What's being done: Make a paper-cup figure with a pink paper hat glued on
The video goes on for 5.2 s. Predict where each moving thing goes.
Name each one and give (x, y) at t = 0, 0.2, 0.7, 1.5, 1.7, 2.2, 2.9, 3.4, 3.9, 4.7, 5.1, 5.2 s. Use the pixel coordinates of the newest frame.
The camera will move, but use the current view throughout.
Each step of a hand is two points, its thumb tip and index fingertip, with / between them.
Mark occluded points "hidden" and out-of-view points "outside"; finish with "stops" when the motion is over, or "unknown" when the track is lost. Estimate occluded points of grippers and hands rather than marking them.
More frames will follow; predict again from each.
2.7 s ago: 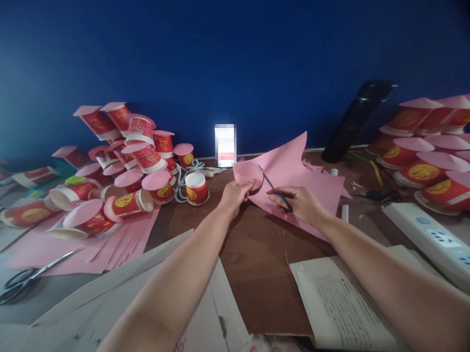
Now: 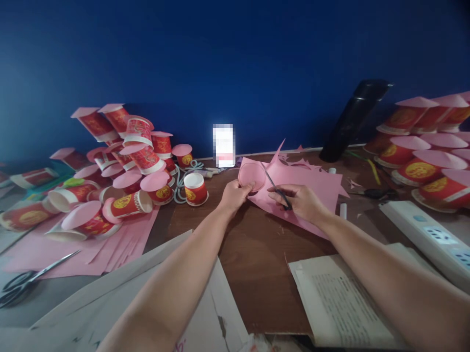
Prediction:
left hand: (257, 182)/(252, 188) (256, 182)/(251, 188) (256, 180)/(249, 187) (252, 177)/(246, 185) (253, 178)/(246, 187) (257, 180)/(250, 186) (255, 179)/(247, 187) stops

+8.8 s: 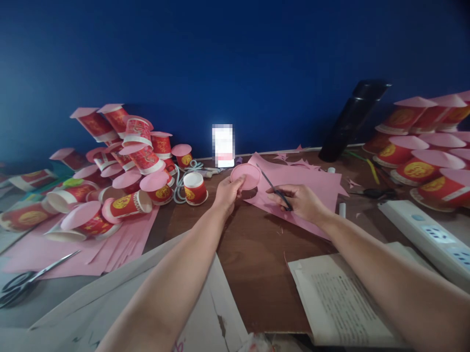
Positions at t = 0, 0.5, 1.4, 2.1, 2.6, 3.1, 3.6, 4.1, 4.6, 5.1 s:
left hand: (247, 174)/(240, 183) (246, 173)/(239, 183) (246, 174)/(240, 183) (248, 175)/(244, 183) (247, 175)/(244, 183) (248, 176)/(246, 182) (248, 176)/(245, 183) (248, 175)/(243, 182) (252, 177)/(248, 180) (253, 178)/(249, 181)

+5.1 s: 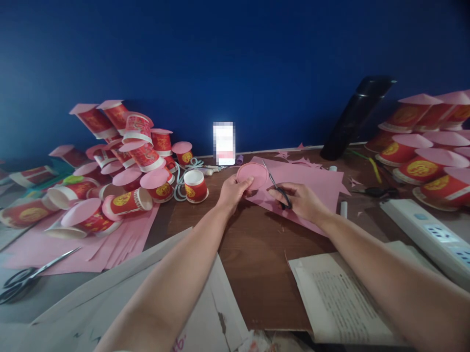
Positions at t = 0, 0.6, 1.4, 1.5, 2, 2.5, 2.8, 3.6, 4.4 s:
left hand: (255, 176)/(250, 179) (253, 174)/(246, 182) (248, 172)/(241, 182) (248, 172)/(241, 182) (247, 172)/(241, 181) (246, 173)/(239, 180) (248, 174)/(241, 180) stops

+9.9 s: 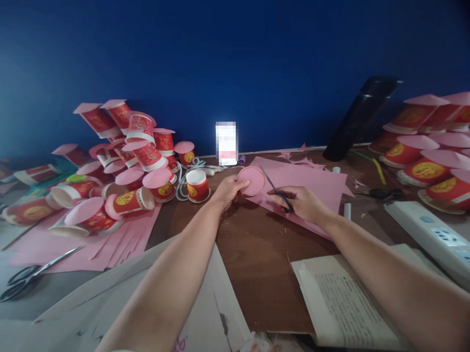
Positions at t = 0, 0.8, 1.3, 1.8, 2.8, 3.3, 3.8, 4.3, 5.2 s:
black-handled scissors: (277, 192) (276, 193) (276, 192) (276, 193) (275, 192) (267, 198) (268, 198) (269, 198) (272, 200)
pink paper circle: (251, 181) (251, 182) (251, 182) (252, 183) (244, 173) (250, 164) (256, 171) (255, 174) (242, 171)
left hand: (252, 181)/(250, 182) (250, 182)/(249, 182) (250, 182)/(250, 183) (250, 183)/(250, 183) (245, 176)/(243, 176) (253, 170)/(250, 169) (258, 175)/(254, 176) (258, 177)/(254, 176) (247, 174)/(244, 175)
right hand: (270, 198)/(267, 196) (269, 201)/(266, 197) (270, 201)/(267, 196) (269, 201)/(267, 198) (268, 197)/(264, 196) (260, 204)/(257, 204) (262, 202)/(257, 203) (263, 203)/(268, 213) (271, 206)/(278, 201)

